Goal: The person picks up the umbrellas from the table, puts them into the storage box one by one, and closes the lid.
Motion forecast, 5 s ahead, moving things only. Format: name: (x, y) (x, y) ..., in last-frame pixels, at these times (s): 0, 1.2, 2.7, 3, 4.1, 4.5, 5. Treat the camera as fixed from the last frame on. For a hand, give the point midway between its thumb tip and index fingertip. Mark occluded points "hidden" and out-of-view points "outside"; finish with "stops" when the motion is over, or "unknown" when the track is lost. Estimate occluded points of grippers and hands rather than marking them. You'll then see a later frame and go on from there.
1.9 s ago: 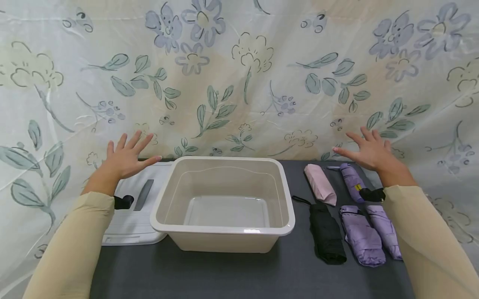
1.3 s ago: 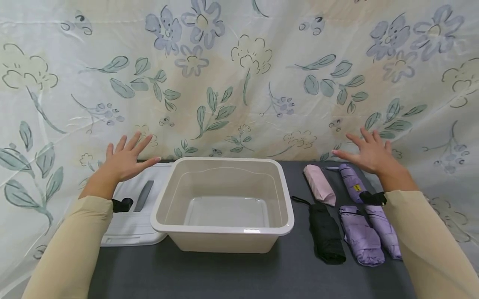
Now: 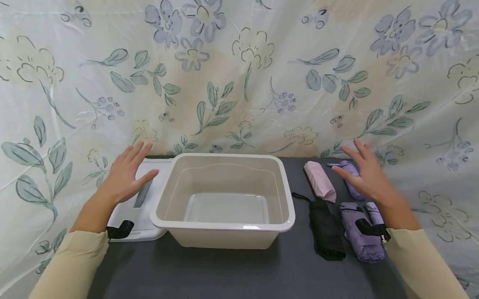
black folded umbrella: (326, 230) (326, 230) (326, 230) (326, 230) (321, 227) (320, 227) (317, 222)
left hand: (154, 157) (161, 174) (166, 179) stops
right hand: (342, 158) (331, 194) (324, 221) (321, 222) (314, 223) (311, 223) (311, 216)

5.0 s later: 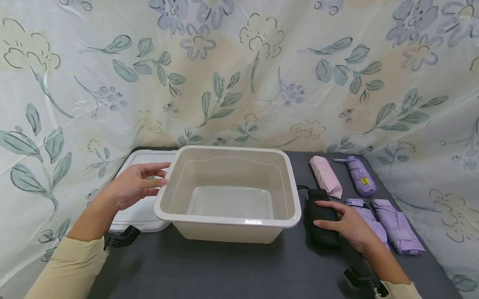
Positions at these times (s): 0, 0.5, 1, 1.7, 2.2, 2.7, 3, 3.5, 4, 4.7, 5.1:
black folded umbrella: (323, 218) (322, 208) (320, 196) (315, 178) (301, 171) (277, 169) (261, 170) (240, 175) (225, 181) (214, 193) (208, 198)
right hand: (318, 213) (317, 202) (319, 190) (314, 170) (300, 162) (276, 158) (260, 157) (238, 163) (221, 171) (207, 188) (201, 195)

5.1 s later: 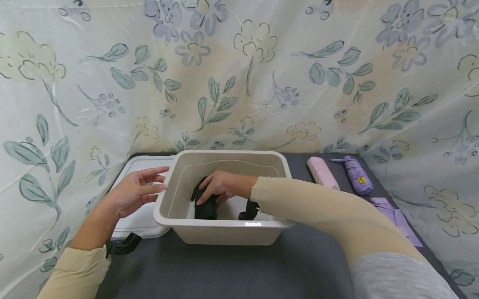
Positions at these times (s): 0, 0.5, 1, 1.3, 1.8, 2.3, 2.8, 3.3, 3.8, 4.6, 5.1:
black folded umbrella: (206, 201) (203, 204) (207, 207) (208, 207) (197, 207) stops
right hand: (199, 198) (199, 203) (200, 202) (199, 202) (193, 203) (194, 202) (199, 189) (218, 170) (255, 159) (316, 163) (339, 180)

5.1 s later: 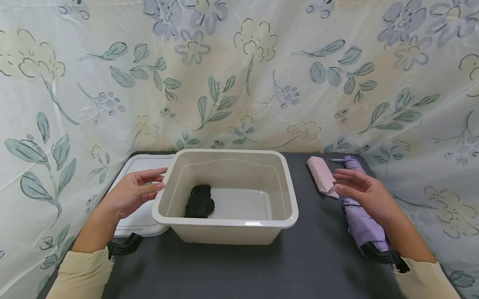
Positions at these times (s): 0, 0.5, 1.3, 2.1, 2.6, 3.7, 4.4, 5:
lavender folded umbrella with black strap: (364, 228) (364, 228) (364, 228) (364, 228) (364, 229) (361, 227) (359, 227) (349, 222)
right hand: (339, 180) (360, 194) (367, 209) (364, 218) (360, 219) (353, 218) (353, 218) (344, 209)

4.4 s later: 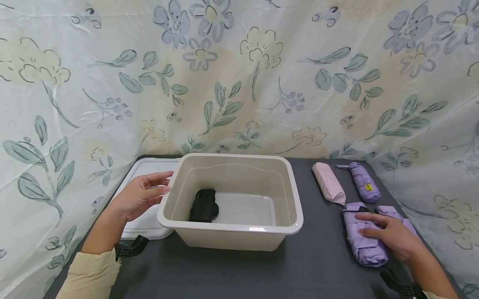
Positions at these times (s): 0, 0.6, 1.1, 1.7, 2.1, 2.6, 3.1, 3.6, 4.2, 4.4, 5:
lavender folded umbrella with black strap: (364, 234) (354, 229) (344, 219) (336, 204) (334, 194) (326, 185) (308, 178) (284, 180) (254, 184) (248, 184) (233, 193)
right hand: (359, 225) (350, 216) (343, 208) (336, 193) (335, 182) (327, 172) (306, 165) (280, 168) (252, 171) (245, 172) (228, 185)

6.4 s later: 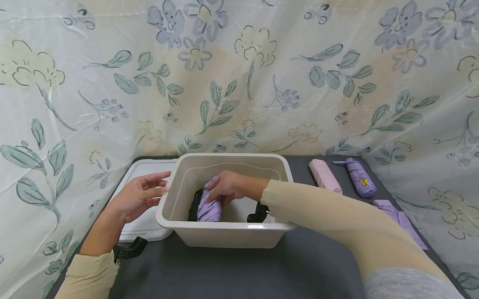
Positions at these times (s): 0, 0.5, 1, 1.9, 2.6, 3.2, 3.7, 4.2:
lavender folded umbrella with black strap: (210, 203) (211, 206) (216, 206) (221, 209) stops
right hand: (207, 198) (208, 201) (210, 199) (212, 202) (223, 177) (251, 163) (279, 165) (321, 171)

